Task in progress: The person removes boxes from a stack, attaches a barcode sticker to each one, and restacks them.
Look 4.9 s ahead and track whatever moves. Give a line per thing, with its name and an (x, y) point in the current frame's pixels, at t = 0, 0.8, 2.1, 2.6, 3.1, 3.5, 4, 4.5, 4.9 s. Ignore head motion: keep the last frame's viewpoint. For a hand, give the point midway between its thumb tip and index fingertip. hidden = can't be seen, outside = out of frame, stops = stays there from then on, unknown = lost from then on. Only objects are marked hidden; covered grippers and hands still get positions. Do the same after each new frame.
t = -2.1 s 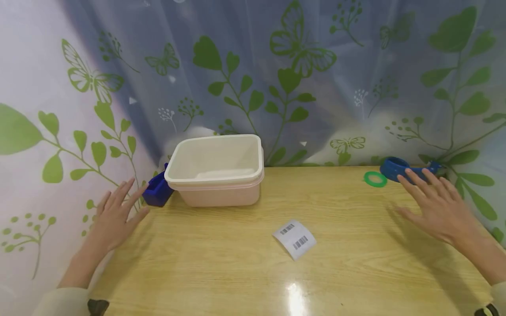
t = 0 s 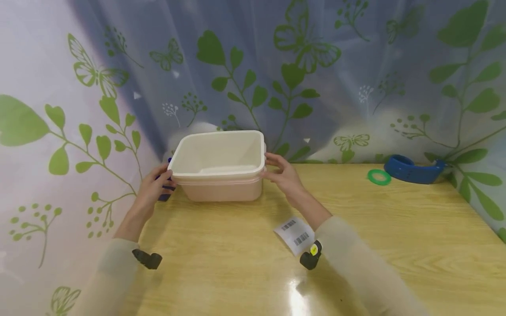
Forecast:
white plastic box: (217, 156) (217, 157) (212, 139) (224, 132) (257, 134) (290, 136) (318, 138) (332, 149) (332, 156)
left hand: (175, 165) (176, 164) (163, 139) (172, 131) (203, 132) (234, 135) (260, 138) (276, 148) (279, 157)
right hand: (263, 163) (262, 163) (267, 137) (283, 130) (316, 132) (348, 132) (375, 134) (387, 147) (384, 154)

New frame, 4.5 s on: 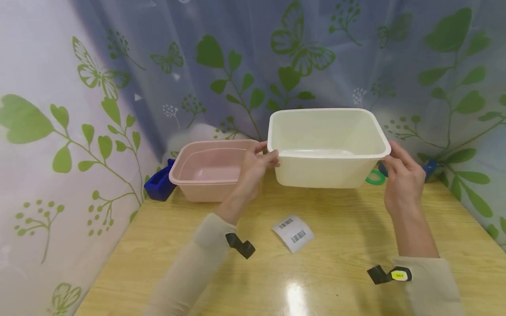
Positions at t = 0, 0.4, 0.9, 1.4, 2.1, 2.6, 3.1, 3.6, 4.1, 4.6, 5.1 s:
white plastic box: (327, 148) (327, 155) (328, 162) (327, 166) stops
barcode label backing sheet: (293, 233) (293, 233) (293, 233) (293, 233) (293, 233) (293, 233) (293, 233) (294, 233) (293, 230) (294, 221) (291, 206)
barcode sticker: (285, 224) (285, 224) (285, 224) (285, 224) (285, 224) (285, 224) (285, 224) (286, 224) (288, 219) (287, 208) (288, 193)
left hand: (273, 148) (276, 156) (279, 162) (280, 166) (278, 171) (275, 199) (273, 217) (278, 224) (276, 220) (279, 213) (272, 196)
right hand: (379, 146) (377, 154) (375, 160) (373, 163) (375, 163) (351, 166) (301, 199) (298, 207) (296, 210) (293, 201) (297, 189)

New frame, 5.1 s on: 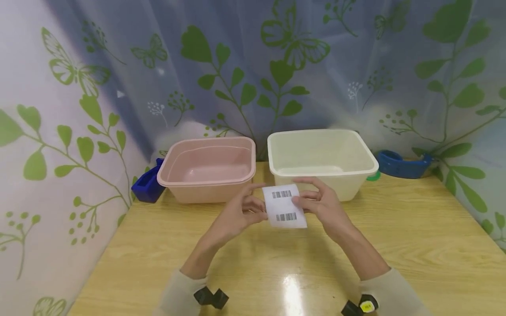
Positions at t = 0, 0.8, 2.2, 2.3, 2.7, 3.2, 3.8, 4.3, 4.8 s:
barcode label backing sheet: (285, 207) (278, 201) (279, 230) (279, 230) (277, 229) (274, 224) (266, 226) (263, 237) (260, 240)
barcode sticker: (281, 194) (279, 187) (278, 210) (278, 209) (282, 207) (289, 207) (296, 209) stops
left hand: (266, 197) (263, 197) (272, 212) (272, 212) (269, 214) (262, 212) (253, 215) (252, 222) (249, 226)
right hand: (291, 188) (292, 186) (275, 206) (277, 205) (283, 202) (293, 196) (300, 197) (302, 199) (301, 201)

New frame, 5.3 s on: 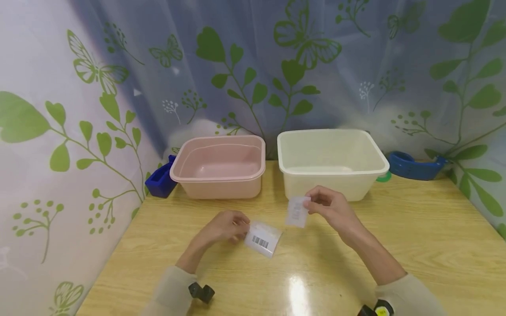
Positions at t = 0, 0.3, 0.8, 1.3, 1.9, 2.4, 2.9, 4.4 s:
barcode sticker: (297, 212) (288, 206) (256, 208) (248, 209) (240, 207) (230, 206) (222, 206) (214, 195)
left hand: (249, 223) (249, 212) (252, 209) (245, 211) (232, 205) (219, 202) (211, 203) (205, 196)
right hand: (302, 200) (292, 196) (263, 199) (255, 202) (251, 199) (246, 197) (237, 202) (227, 195)

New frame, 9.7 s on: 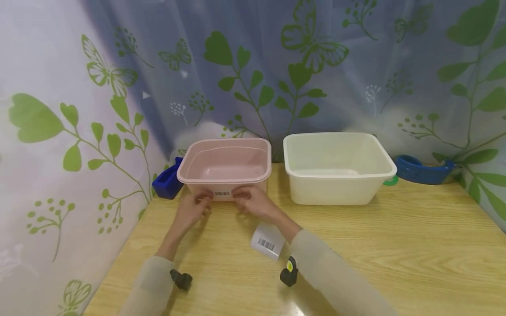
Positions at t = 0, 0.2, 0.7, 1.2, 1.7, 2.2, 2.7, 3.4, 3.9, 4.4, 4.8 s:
barcode label backing sheet: (268, 241) (268, 241) (268, 241) (268, 241) (270, 241) (276, 240) (283, 225) (282, 208) stops
left hand: (213, 195) (215, 192) (235, 202) (252, 221) (258, 225) (264, 224) (271, 217) (276, 215) (279, 217) (284, 218) (285, 220)
right hand: (235, 195) (237, 192) (256, 200) (275, 212) (280, 227) (280, 229) (284, 225) stops

